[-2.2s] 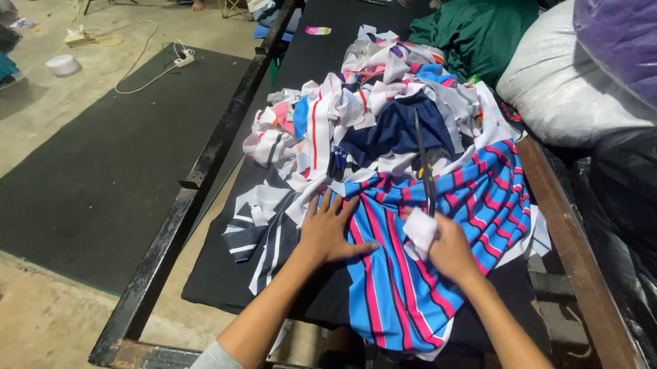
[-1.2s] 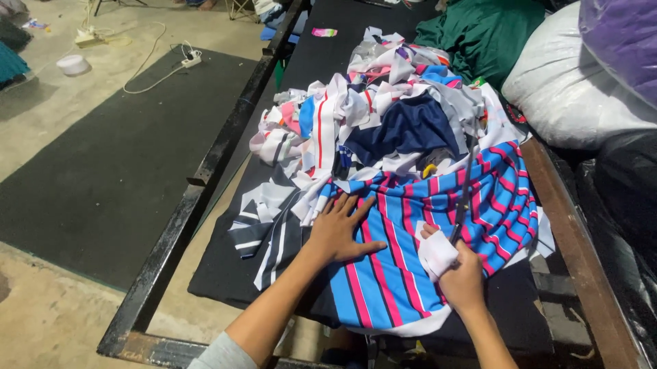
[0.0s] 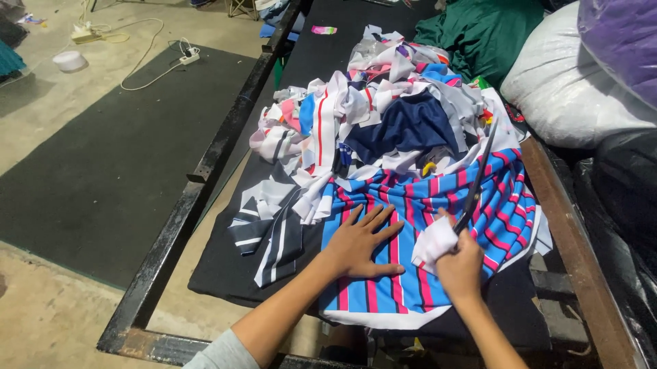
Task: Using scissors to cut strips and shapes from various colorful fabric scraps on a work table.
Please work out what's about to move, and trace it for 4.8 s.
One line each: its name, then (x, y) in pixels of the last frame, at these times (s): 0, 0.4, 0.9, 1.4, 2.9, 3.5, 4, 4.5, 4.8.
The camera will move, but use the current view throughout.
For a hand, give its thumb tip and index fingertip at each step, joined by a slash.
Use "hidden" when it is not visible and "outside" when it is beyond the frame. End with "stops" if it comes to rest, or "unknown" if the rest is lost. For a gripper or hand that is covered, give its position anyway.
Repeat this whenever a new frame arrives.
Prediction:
black scissors with white-wrapped handle: (469, 205) (474, 198) (472, 210) (443, 224) (452, 223) (462, 224) (459, 219) (462, 217) (473, 220)
blue and pink striped fabric: (426, 231) (432, 233) (438, 232) (447, 218) stops
left hand: (403, 271)/(403, 221) (402, 260)/(400, 217) (396, 247)/(383, 203) (403, 212)/(386, 172) (437, 290)/(422, 285) (387, 253)/(390, 237) (389, 283)/(397, 226) (388, 292)/(399, 229) (389, 294)/(400, 229)
right hand: (436, 243)/(439, 220) (460, 235)/(457, 219) (448, 262)/(449, 219) (415, 274)/(410, 243) (428, 273)/(424, 243) (426, 267)/(429, 241) (436, 264)/(434, 239) (445, 265)/(442, 237) (435, 266)/(437, 239)

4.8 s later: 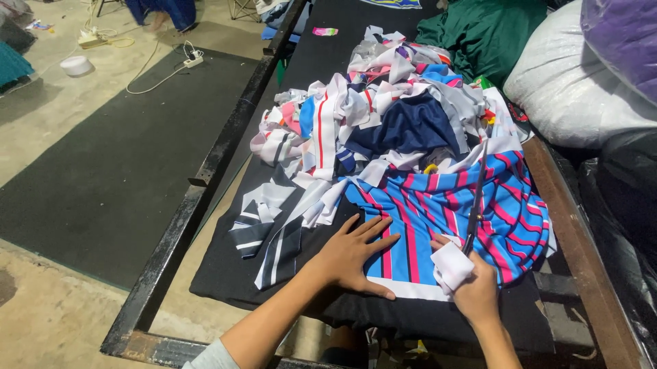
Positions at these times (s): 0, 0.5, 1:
black scissors with white-wrapped handle: (474, 222) (455, 221) (461, 220)

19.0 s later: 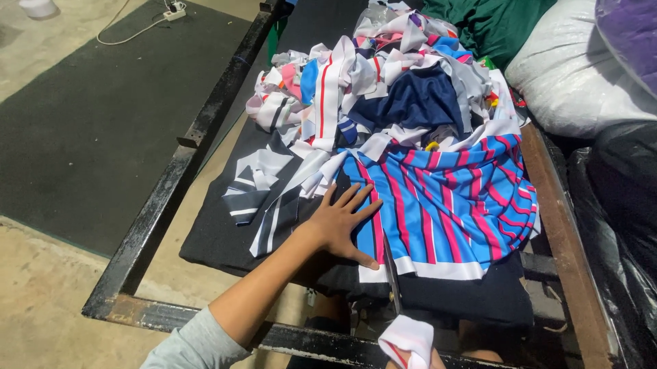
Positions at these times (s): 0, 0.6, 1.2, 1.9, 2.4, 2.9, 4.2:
black scissors with white-wrapped handle: (396, 301) (398, 296) (395, 289) (393, 283) (392, 273) (390, 267) (383, 256)
right hand: (417, 368)/(408, 346) (383, 330)/(372, 324) (398, 330)/(385, 345) (394, 328)/(389, 324) (385, 306)/(381, 330) (401, 315)/(382, 347) (384, 284)/(373, 291)

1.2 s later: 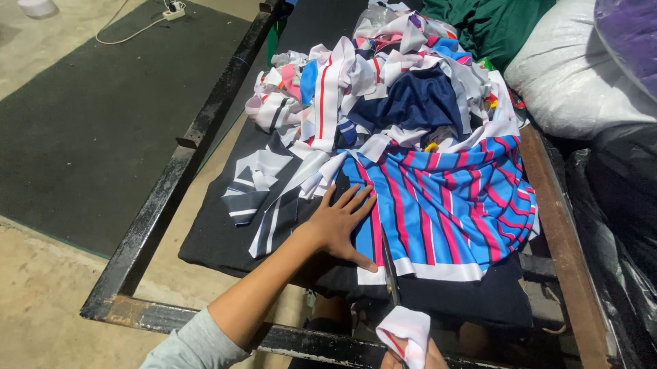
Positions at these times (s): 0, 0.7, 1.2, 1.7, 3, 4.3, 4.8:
black scissors with white-wrapped handle: (393, 290) (392, 283) (390, 274) (389, 268) (382, 257) (400, 286) (413, 312)
left hand: (374, 273)/(378, 194) (374, 274)/(378, 193) (373, 275)/(378, 194) (373, 276)/(378, 195) (371, 275)/(377, 195) (372, 204)/(373, 195) (376, 213)/(370, 186)
right hand: (396, 331)/(383, 346) (392, 329)/(387, 325) (383, 307)/(379, 330) (399, 316)/(381, 348) (382, 285)/(371, 292) (394, 326)/(410, 352) (426, 354)/(412, 368)

